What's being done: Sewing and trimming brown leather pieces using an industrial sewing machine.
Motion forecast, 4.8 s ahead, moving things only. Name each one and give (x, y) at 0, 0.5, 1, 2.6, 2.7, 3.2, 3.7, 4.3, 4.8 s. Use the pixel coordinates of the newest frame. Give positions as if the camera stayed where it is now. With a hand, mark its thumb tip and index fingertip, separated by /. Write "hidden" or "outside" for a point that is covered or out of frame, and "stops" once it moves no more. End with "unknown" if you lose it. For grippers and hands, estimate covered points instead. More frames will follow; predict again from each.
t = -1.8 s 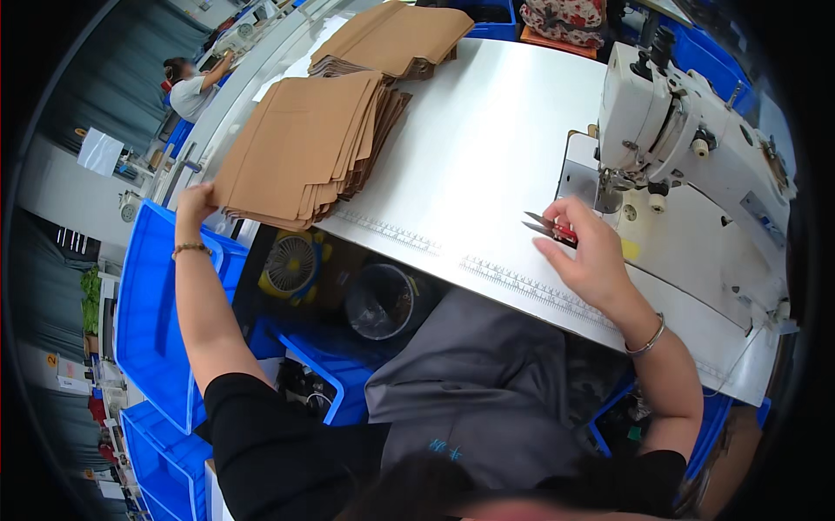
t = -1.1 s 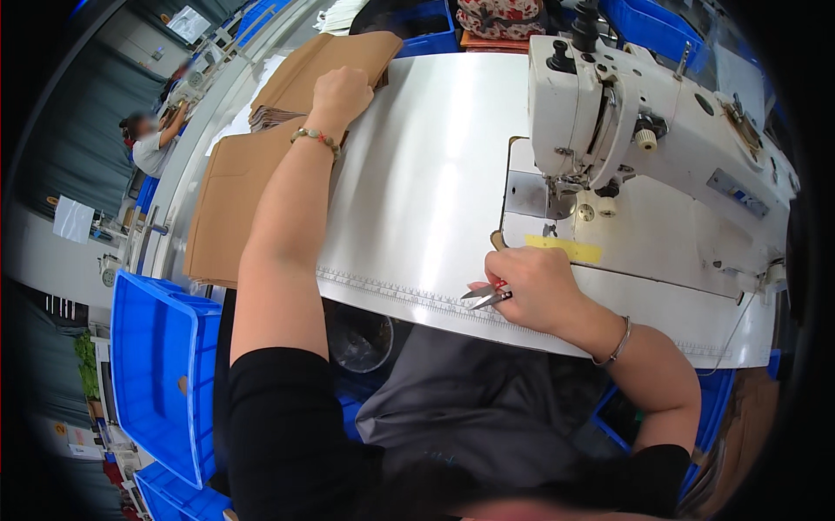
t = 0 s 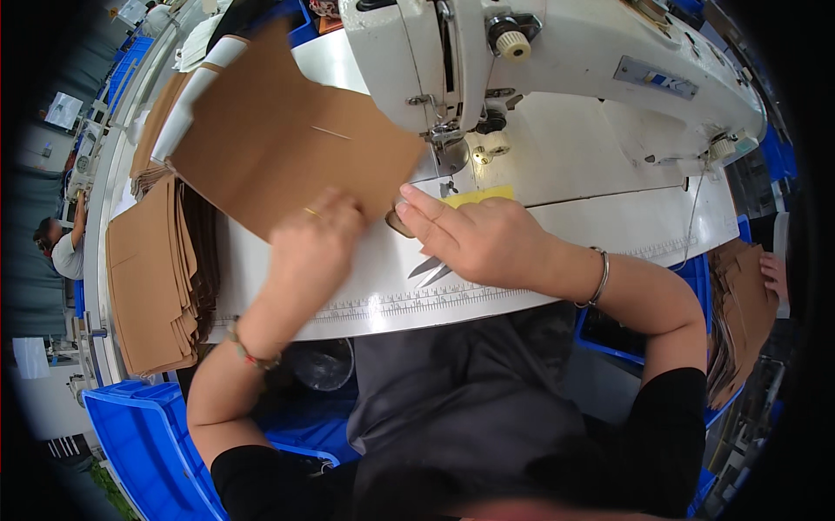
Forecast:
red-handled thread snips: (440, 266) (569, 209) (570, 199) hidden hidden hidden hidden hidden (439, 162)
brown notched leather panel: (284, 137) (407, 186) (372, 192) (420, 172) (417, 176) (426, 174) (425, 175) (489, 169) (520, 165)
left hand: (351, 223)/(348, 219) (375, 236)/(373, 199) (302, 176)/(311, 142) (457, 239)/(438, 169) (457, 241)/(435, 172) (467, 233)/(444, 166) (465, 236)/(444, 167) (441, 242)/(429, 170) (411, 227)/(404, 162)
right hand: (431, 244)/(413, 213) (567, 188)/(548, 184) (566, 184)/(550, 177) unknown

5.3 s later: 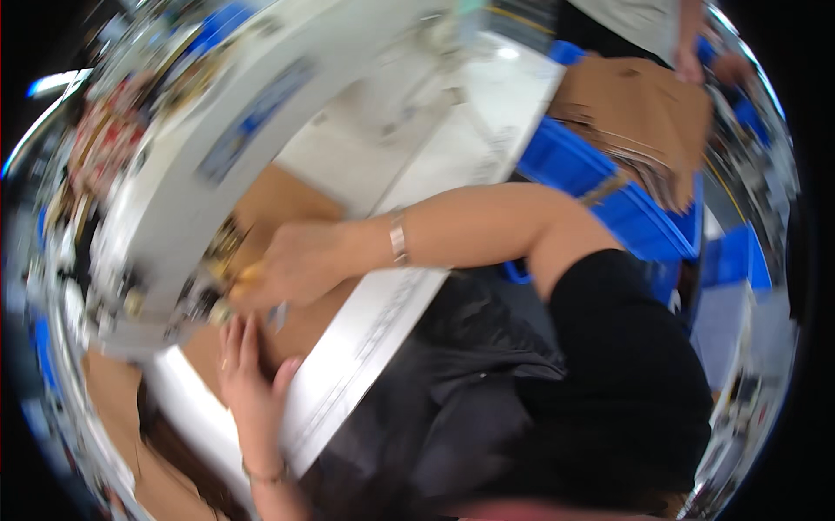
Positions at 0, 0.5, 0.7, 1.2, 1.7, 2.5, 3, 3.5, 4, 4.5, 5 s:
red-handled thread snips: (278, 311) (303, 296) (307, 287) (306, 288) (300, 285) (305, 290) (303, 288) (296, 263) (312, 269) (280, 344) (278, 380)
brown notched leather panel: (267, 302) (269, 304) (269, 305) (267, 303) (267, 301) (264, 300) (263, 299) (253, 299) (256, 359) (278, 396) (279, 396)
left hand: (301, 359)/(250, 318) (317, 354)/(258, 312) (319, 351)/(259, 311) (318, 352)/(271, 314) unknown
right hand: (275, 295)/(248, 298) (297, 293)/(280, 282) (297, 292)/(281, 277) (304, 287)/(286, 274) (298, 293)/(277, 274) (295, 291)/(267, 279) (293, 280)/(289, 271) (289, 288)/(278, 284) (311, 284)/(297, 271) (295, 351)/(280, 336) (284, 384)/(279, 370)

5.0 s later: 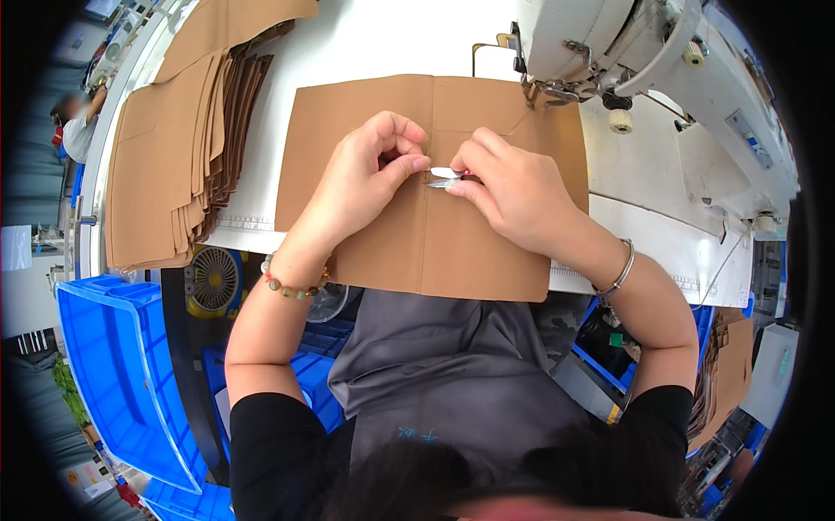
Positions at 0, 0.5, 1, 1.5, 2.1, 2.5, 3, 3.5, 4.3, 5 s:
red-handled thread snips: (455, 177) (454, 178) (466, 165) (472, 187) (486, 240) (483, 228) (479, 229) (474, 237) (466, 240) (464, 236)
brown notched leather panel: (428, 186) (428, 186) (428, 186) (428, 186) (311, 150) (126, 159) (154, 160) stops
brown notched leather panel: (228, 23) (228, 23) (228, 23) (228, 23) (228, 23) (228, 23) (228, 23) outside (244, 7) outside
left hand: (419, 158)/(419, 141) (422, 157)/(418, 142) (378, 192)/(367, 178) (250, 270)/(246, 277) (200, 118)/(212, 107) (58, 218)/(62, 213) (244, 42)/(231, 32) (270, 13)/(264, 11) outside outside
right hand: (455, 187)/(468, 174) (460, 188)/(472, 174) (469, 178)/(479, 165) (461, 206)/(461, 156) (462, 241)/(467, 201) (465, 224)/(471, 198) (471, 225)/(474, 203) (458, 230)/(484, 210) (458, 236)/(475, 215) (465, 231)/(474, 211)

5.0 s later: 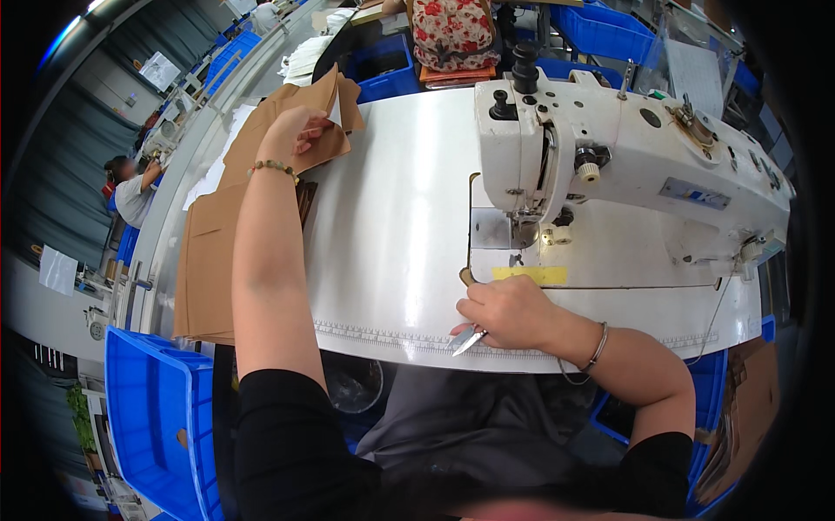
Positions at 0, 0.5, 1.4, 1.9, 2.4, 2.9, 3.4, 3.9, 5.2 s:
red-handled thread snips: (470, 336) (460, 337) (482, 275) (619, 293) (646, 290) hidden hidden hidden (600, 284)
brown notched leather panel: (294, 120) (228, 60) (404, 212) (486, 258) (507, 246) (487, 238) (478, 243) (476, 241) (505, 244)
left hand: (324, 110)/(326, 117) (214, 65)/(230, 64) (437, 284)/(436, 250) (488, 329)/(500, 280) (513, 319)/(518, 263) (516, 311)/(520, 256) (522, 307)/(524, 252) (522, 306)/(525, 252) (506, 307)/(512, 255)
right hand: (472, 333)/(476, 316) (452, 332)/(468, 320) (503, 262)/(492, 243) (622, 278)/(611, 266) (658, 275)/(639, 250) unknown

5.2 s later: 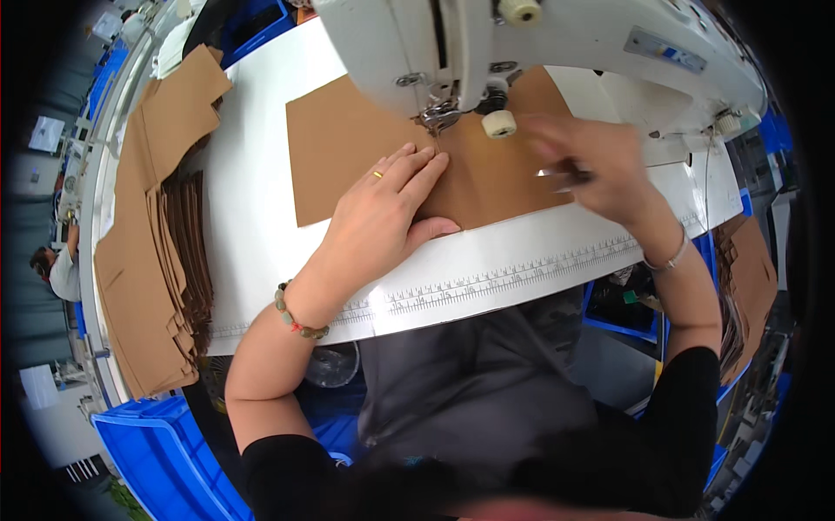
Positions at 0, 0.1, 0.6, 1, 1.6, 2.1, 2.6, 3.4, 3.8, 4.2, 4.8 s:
red-handled thread snips: (565, 175) (491, 174) (485, 158) (483, 168) (480, 165) (479, 166) (483, 163) (503, 155) (517, 164) (429, 202) (403, 227)
brown notched leather panel: (431, 154) (437, 152) (440, 150) (441, 153) (440, 151) (438, 146) (439, 140) (437, 137) (381, 197) (364, 249) (369, 248)
right hand: (582, 145)/(568, 122) (496, 163)/(479, 140) (482, 154)/(476, 134) (474, 172)/(461, 133) (475, 166)/(461, 132) (482, 160)/(458, 131) (491, 153)/(495, 146) (485, 160)/(471, 147) (501, 162)/(490, 152) (439, 211)/(434, 185) (409, 236)/(415, 221)

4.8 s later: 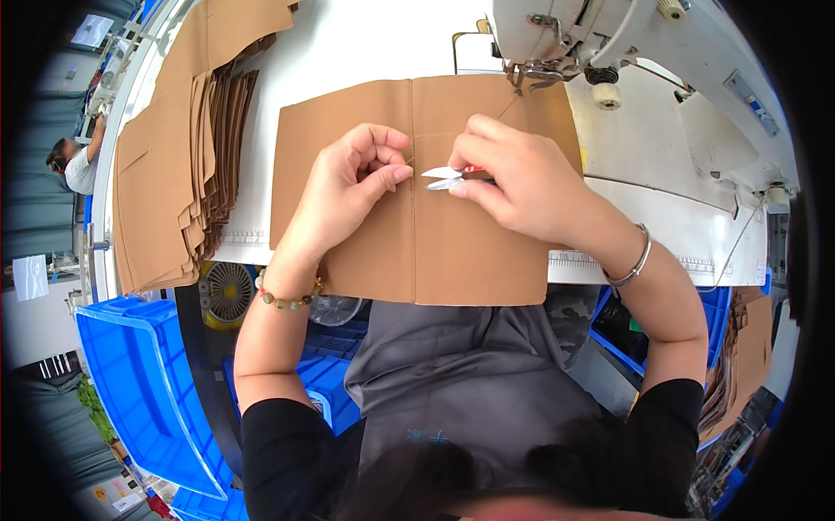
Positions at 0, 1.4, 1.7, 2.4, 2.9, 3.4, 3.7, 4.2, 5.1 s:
red-handled thread snips: (459, 177) (460, 166) (462, 167) (477, 200) (466, 205) (471, 217) (470, 220) (468, 222) (499, 194)
brown notched leather panel: (415, 189) (415, 189) (415, 189) (317, 125) (138, 196) (150, 191) stops
brown notched leather panel: (222, 33) (222, 33) (222, 33) (222, 33) (222, 33) (222, 33) (240, 17) (239, 18) (373, 125)
left hand: (404, 168)/(404, 149) (260, 284)/(254, 288) (264, 269)/(272, 279) (193, 102)/(200, 111) (77, 260)/(83, 262) (233, 65)/(203, 34) (276, 39)/(268, 26) (224, 11)/(230, 20) (453, 209)/(449, 200)
right hand: (463, 187)/(472, 175) (462, 173)/(469, 161) (462, 172)/(470, 161) (462, 235)/(471, 198) (457, 245)/(464, 207) (455, 245)/(464, 201) (459, 238)/(472, 195) (453, 239)/(469, 196) (516, 171)/(487, 139)

